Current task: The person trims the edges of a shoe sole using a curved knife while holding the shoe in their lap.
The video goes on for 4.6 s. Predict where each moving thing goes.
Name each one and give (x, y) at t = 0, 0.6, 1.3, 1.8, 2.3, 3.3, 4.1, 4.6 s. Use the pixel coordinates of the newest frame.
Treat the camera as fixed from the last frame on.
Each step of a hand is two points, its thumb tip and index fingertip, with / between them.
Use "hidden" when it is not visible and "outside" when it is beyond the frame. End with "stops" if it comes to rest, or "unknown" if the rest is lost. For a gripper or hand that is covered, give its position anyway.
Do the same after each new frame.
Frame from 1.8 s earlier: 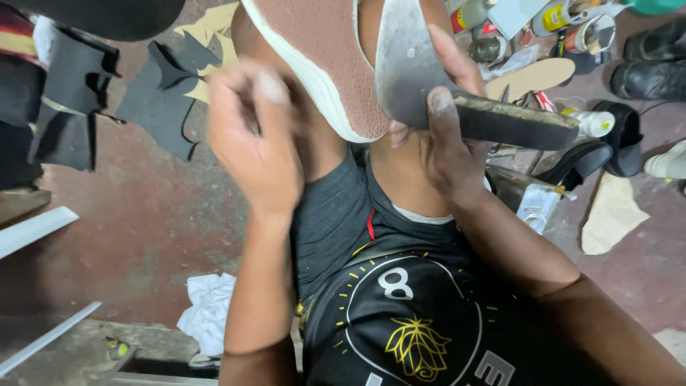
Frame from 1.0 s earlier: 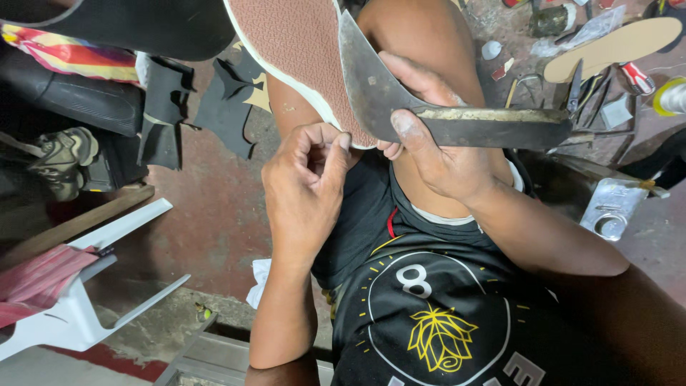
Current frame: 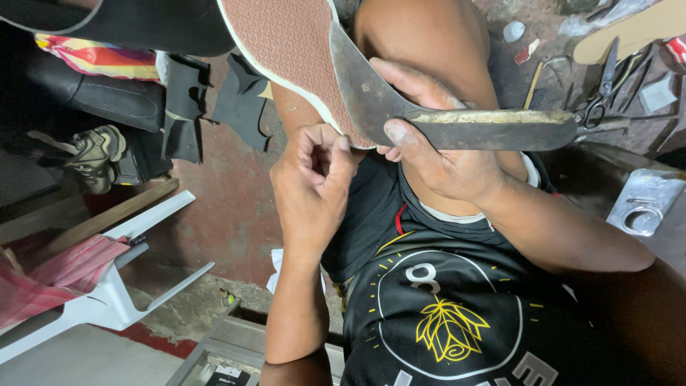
white sneaker with brown sole: (296, 56) (295, 55) (308, 57) (314, 44) (320, 43) (323, 49) (322, 44) (318, 46)
curved knife: (420, 123) (423, 128) (427, 128) (404, 128) (389, 123) (380, 144) (386, 119) (382, 115)
left hand: (341, 139)/(338, 145) (262, 106)/(248, 106) outside outside outside outside outside outside
right hand: (393, 128)/(380, 70) (394, 129)/(383, 74) (403, 115)/(401, 59) (374, 112)/(376, 49) (359, 109)/(361, 47) (359, 128)/(350, 80) (360, 104)/(353, 50) (358, 103)/(352, 49)

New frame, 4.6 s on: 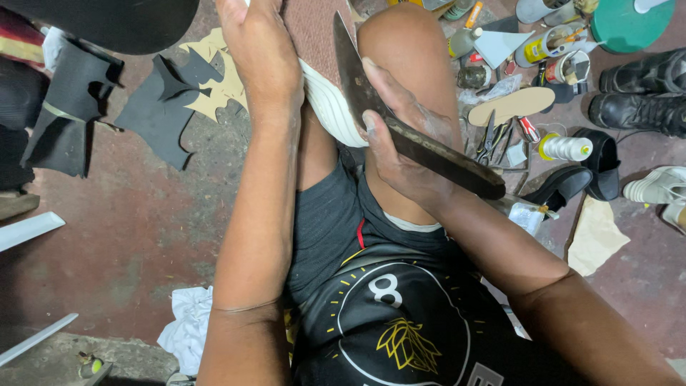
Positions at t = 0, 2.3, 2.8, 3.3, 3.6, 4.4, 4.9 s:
white sneaker with brown sole: (322, 62) hidden hidden (325, 69) (327, 72) (325, 58) (343, 56)
curved knife: (394, 131) (398, 131) (399, 136) (389, 142) (398, 149) (436, 110) (451, 125)
right hand: (371, 117)/(378, 68) (373, 119)/(383, 64) (371, 119)/(386, 68) (365, 129)/(372, 81) (371, 137)/(377, 90) (416, 99)/(426, 42) (423, 117)/(438, 60)

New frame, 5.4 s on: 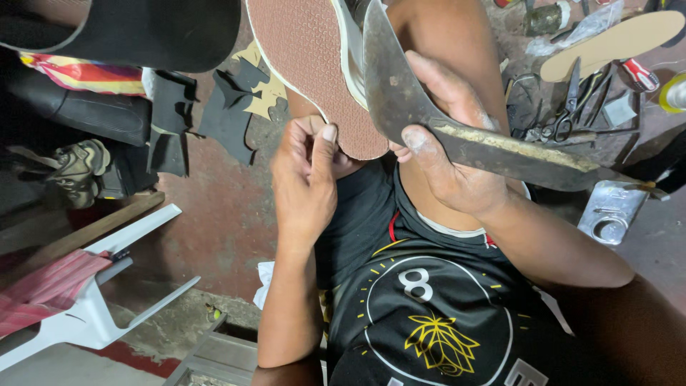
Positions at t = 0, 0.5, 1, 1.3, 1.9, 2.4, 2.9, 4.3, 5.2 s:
white sneaker with brown sole: (316, 66) (319, 73) (319, 72) (338, 74) (324, 68) (338, 99) (324, 119) stops
curved knife: (445, 134) (445, 133) (459, 113) (463, 111) (584, 117) (540, 125) (504, 147) (485, 159) (465, 151)
left hand: (327, 127)/(332, 139) (321, 136)/(311, 130) (327, 138)/(313, 120) (326, 143)/(330, 87) (394, 147)/(352, 55) (432, 152)/(359, 93) (434, 145)/(362, 90) (433, 138)/(359, 91) (427, 134)/(358, 93)
right hand: (410, 133)/(415, 67) (407, 128)/(415, 60) (421, 106)/(433, 33) (434, 101)/(440, 29) (574, 103)/(562, 13) (499, 106)/(518, 36) (462, 128)/(485, 67) (455, 133)/(478, 85) (434, 123)/(452, 82)

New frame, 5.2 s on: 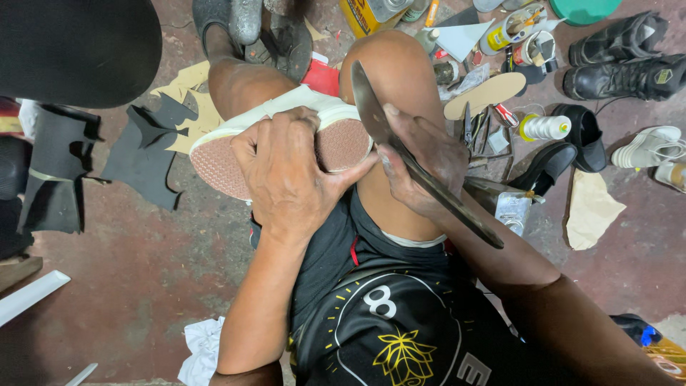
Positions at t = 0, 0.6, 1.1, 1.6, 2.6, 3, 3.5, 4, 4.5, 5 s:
white sneaker with brown sole: (284, 142) (270, 147) (270, 147) (265, 147) (270, 144) (268, 148) (268, 147) (266, 150) (263, 151) (257, 155)
curved knife: (409, 166) (405, 161) (403, 142) (401, 153) (411, 131) (407, 154) (424, 159) (407, 164) (394, 154) (395, 172)
left hand: (377, 154)/(315, 120) (365, 157)/(309, 123) (368, 154)/(309, 123) (362, 151)/(302, 118) (365, 153)/(300, 121) (363, 153)/(301, 123) (365, 160)/(301, 124) (364, 158)/(300, 126) (362, 158)/(300, 127) (358, 157)/(298, 129)
right hand: (380, 145)/(392, 109) (381, 146)/(379, 103) (372, 128)/(371, 86) (374, 144)/(370, 99) (377, 131)/(367, 88) (378, 146)/(371, 100) (389, 147)/(394, 99) (376, 153)/(384, 110) (362, 137)/(363, 94) (373, 158)/(364, 115)

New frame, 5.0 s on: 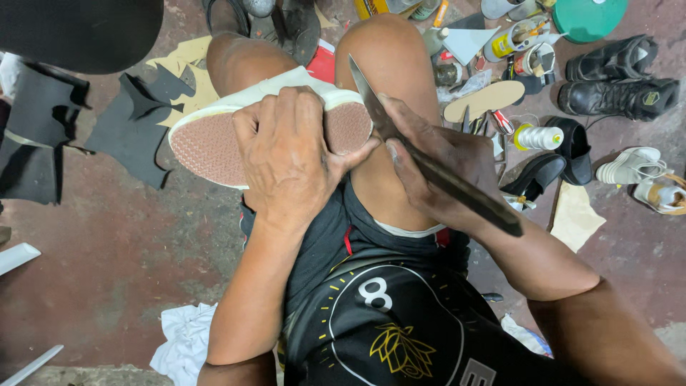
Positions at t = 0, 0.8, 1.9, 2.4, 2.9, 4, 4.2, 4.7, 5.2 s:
white sneaker with brown sole: (271, 129) (279, 118) (272, 122) (276, 116) (281, 114) (248, 129) (248, 123) (309, 125) (299, 130)
curved knife: (416, 157) (426, 127) (420, 148) (437, 108) (434, 122) (455, 123) (456, 131) (432, 155) (420, 146)
left hand: (373, 141)/(318, 104) (376, 139)/(316, 100) (370, 138)/(312, 102) (372, 140)/(311, 102) (372, 146)/(312, 102) (356, 124)/(350, 102) (357, 125)/(350, 100) (339, 160)/(324, 99) (342, 155)/(327, 91)
right hand: (392, 142)/(391, 94) (393, 126)/(384, 78) (388, 132)/(386, 84) (399, 110)/(391, 70) (397, 128)/(373, 92) (437, 119)/(419, 88) (434, 128)/(417, 99) (410, 143)/(409, 109) (392, 131)/(392, 92)

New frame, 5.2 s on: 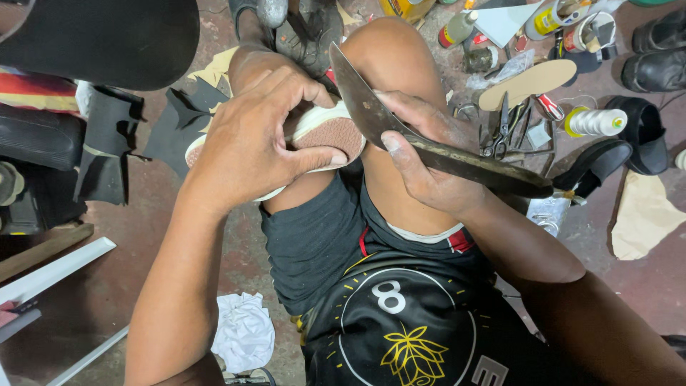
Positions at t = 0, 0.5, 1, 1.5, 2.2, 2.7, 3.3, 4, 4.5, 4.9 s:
white sneaker with brown sole: (295, 139) (292, 140) (291, 139) (291, 138) (290, 139) (264, 150) (246, 146) (281, 138) (261, 134) (271, 103)
curved knife: (418, 148) (403, 148) (397, 142) (400, 130) (419, 129) (441, 125) (437, 148) (433, 148) (440, 136) (434, 155)
left hand: (340, 161)/(320, 100) (345, 158)/(317, 100) (346, 151)/(307, 102) (347, 151)/(306, 103) (342, 159)/(305, 109) (346, 151)/(347, 112) (350, 125)/(338, 106) (293, 196)/(328, 190) (301, 147)/(310, 121) (324, 129)/(327, 109)
right hand: (388, 135)/(385, 94) (373, 132)/(374, 98) (370, 129)/(370, 103) (373, 119)/(371, 91) (381, 134)/(375, 110) (424, 117)/(401, 97) (436, 128)/(394, 105) (419, 136)/(394, 113) (423, 121)/(413, 96) (406, 136)/(411, 103)

